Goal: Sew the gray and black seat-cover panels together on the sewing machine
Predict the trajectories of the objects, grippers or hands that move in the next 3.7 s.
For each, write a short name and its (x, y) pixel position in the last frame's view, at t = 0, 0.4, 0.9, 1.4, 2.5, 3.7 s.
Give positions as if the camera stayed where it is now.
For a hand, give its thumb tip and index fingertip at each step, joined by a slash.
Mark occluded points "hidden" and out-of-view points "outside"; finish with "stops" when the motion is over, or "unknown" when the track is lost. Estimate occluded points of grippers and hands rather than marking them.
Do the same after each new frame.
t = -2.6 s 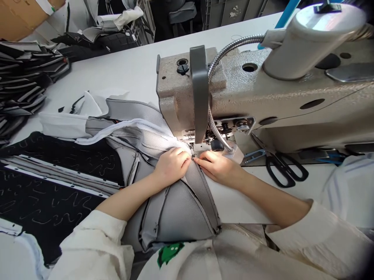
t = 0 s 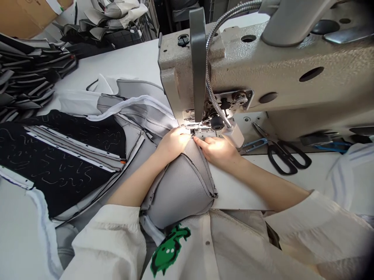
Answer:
gray and black seat cover: (116, 157) (116, 155) (117, 153) (117, 149) (115, 158) (83, 181)
left hand: (187, 138)/(190, 139) (188, 137)/(190, 139) (186, 136)/(188, 138) (186, 135)/(189, 136) (185, 137)/(193, 130) (168, 140)/(172, 138)
right hand: (204, 147)/(195, 139) (203, 146)/(195, 139) (202, 144)/(195, 138) (206, 152)/(195, 146) (198, 179)/(189, 171) (194, 190)/(173, 174)

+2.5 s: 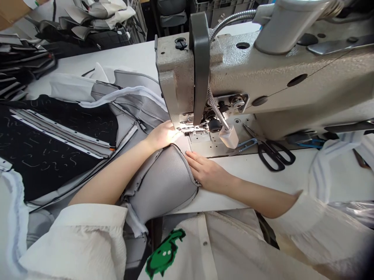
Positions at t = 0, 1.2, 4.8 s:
gray and black seat cover: (110, 144) (73, 165) (103, 148)
left hand: (182, 131)/(190, 125) (165, 133)/(169, 131) (152, 113)/(153, 113)
right hand: (191, 171)/(183, 163) (186, 182)/(168, 165) unknown

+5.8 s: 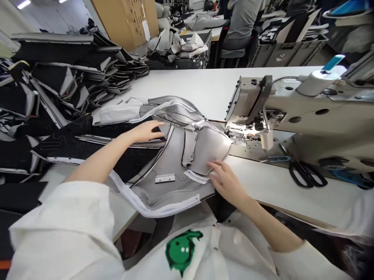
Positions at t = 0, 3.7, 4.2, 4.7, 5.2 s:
gray and black seat cover: (155, 149) (174, 126) (181, 121) (176, 124) (163, 126)
left hand: (164, 136)/(166, 126) (215, 168)/(212, 166) (222, 134)/(219, 134) (211, 130)/(216, 129) (135, 115)/(137, 119)
right hand: (214, 176)/(208, 166) (205, 147)/(196, 149) (180, 160)/(176, 157) (181, 152)/(181, 140) (185, 145)/(189, 133)

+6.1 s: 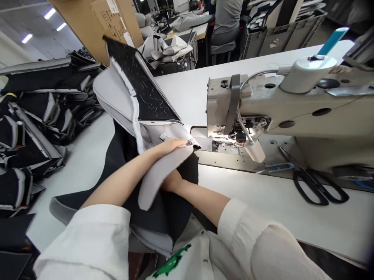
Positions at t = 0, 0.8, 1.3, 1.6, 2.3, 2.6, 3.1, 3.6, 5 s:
gray and black seat cover: (143, 148) (137, 165) (133, 163) (143, 163) (146, 156) (145, 159) (146, 154) (162, 142) (170, 144)
left hand: (187, 140)/(184, 150) (130, 153)/(135, 160) (125, 149)/(115, 156) (144, 172)/(141, 153) (137, 155)/(145, 145) (142, 156)/(149, 152) (187, 159)/(190, 156) (200, 147)/(206, 147) (211, 157)/(215, 154)
right hand: (154, 176)/(149, 168) (158, 158)/(161, 151) (153, 159)/(155, 163) (160, 143)/(162, 148) (175, 164)/(165, 152) (168, 164)/(164, 152) (196, 164)/(189, 157) (202, 166)/(195, 161) (222, 156)/(215, 151)

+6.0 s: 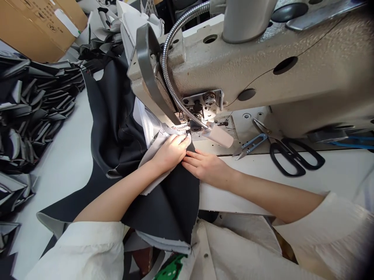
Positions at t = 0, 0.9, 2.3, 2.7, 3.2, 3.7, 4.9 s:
gray and black seat cover: (133, 144) (129, 142) (133, 146) (128, 143) (128, 138) (127, 132) (131, 131)
left hand: (184, 147)/(189, 141) (185, 143)/(188, 142) (187, 144)/(188, 146) (173, 159)/(184, 139) (177, 156)/(187, 138) (182, 151)/(190, 137) (178, 154)/(186, 136)
right hand: (191, 164)/(182, 163) (195, 163)/(183, 160) (200, 167)/(185, 160) (191, 188)/(176, 184) (192, 196)/(175, 191) (180, 184)/(174, 182) (171, 189)/(159, 171)

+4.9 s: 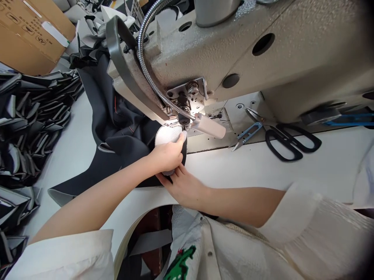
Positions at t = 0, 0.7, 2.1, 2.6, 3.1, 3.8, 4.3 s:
gray and black seat cover: (126, 132) (125, 134) (90, 143) (113, 152) (104, 148) (116, 147) (117, 145)
left hand: (175, 152)/(181, 133) (177, 153)/(182, 137) (75, 233)/(91, 227) (131, 214)/(141, 209) (176, 160)/(179, 164) (174, 139)/(175, 137) (178, 137)/(182, 137)
right hand: (171, 186)/(157, 170) (184, 173)/(178, 163) unknown

